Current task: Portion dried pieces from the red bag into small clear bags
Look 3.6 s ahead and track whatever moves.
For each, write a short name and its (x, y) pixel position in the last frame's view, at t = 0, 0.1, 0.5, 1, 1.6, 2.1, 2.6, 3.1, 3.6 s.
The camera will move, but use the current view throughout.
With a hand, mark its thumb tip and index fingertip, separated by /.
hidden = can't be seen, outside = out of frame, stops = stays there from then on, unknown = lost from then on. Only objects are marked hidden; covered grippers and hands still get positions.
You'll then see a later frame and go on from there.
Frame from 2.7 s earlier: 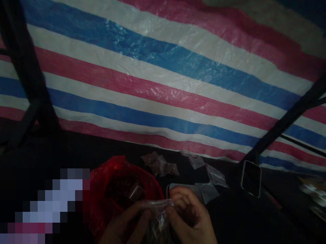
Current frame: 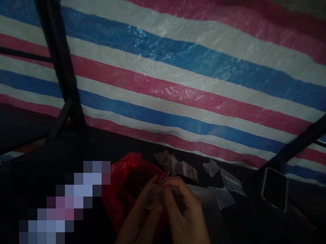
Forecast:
small clear zip bag: (152, 197) (153, 198) (130, 190) (112, 202) (130, 175) (121, 174) (124, 177) (116, 183) (142, 182)
red plastic bag of dried pieces: (132, 188) (132, 188) (132, 188) (135, 194) (143, 192) (141, 191) (141, 191) (140, 189) (140, 192)
left hand: (161, 196)/(161, 177) (163, 199)/(161, 177) (139, 178)/(143, 176) (127, 182)/(119, 183) (129, 172)/(129, 175) (133, 166)/(127, 168) (139, 171)/(132, 170) (128, 173)/(119, 169) (144, 177)/(146, 178)
right hand: (164, 183)/(159, 189) (161, 185)/(156, 192) (160, 184)/(151, 187) (144, 188)/(147, 182) (161, 179)/(148, 170) (160, 186)/(144, 176) (152, 189)/(141, 174) (154, 184)/(146, 174) (155, 183)/(144, 169)

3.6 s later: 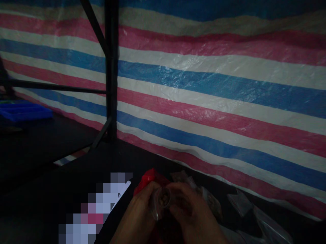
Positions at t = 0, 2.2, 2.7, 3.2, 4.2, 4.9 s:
small clear zip bag: (159, 205) (132, 216) (133, 213) (138, 210) hidden (148, 220)
small clear scoop cup: (169, 198) (172, 210) (163, 223) (175, 209) (166, 216) (161, 216)
red plastic bag of dried pieces: (155, 198) (155, 198) (155, 198) (159, 216) hidden (160, 226)
left hand: (161, 198)/(163, 200) (143, 227)/(147, 207) (144, 224)/(145, 209) (149, 209)/(142, 203) unknown
right hand: (173, 209)/(163, 191) (175, 227)/(158, 211) (174, 228)/(154, 217) (186, 222)/(168, 206) (173, 229)/(159, 205) (165, 230)/(151, 206)

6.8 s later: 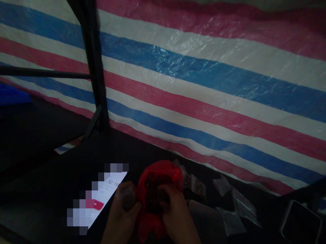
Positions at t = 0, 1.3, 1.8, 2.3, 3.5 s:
small clear zip bag: (127, 198) (149, 201) (142, 199) (130, 199) (142, 197)
small clear scoop cup: (162, 199) (155, 194) (159, 188) (169, 190) (154, 191)
red plastic bag of dried pieces: (158, 197) (162, 183) stops
left hand: (139, 200)/(134, 186) (154, 197)/(155, 190) (149, 196)/(149, 187) (140, 189)/(132, 186) (146, 191)/(145, 183)
right hand: (166, 209)/(155, 190) (164, 203)/(148, 185) (164, 195)/(155, 183) (175, 193)/(165, 179) (157, 198)/(151, 185)

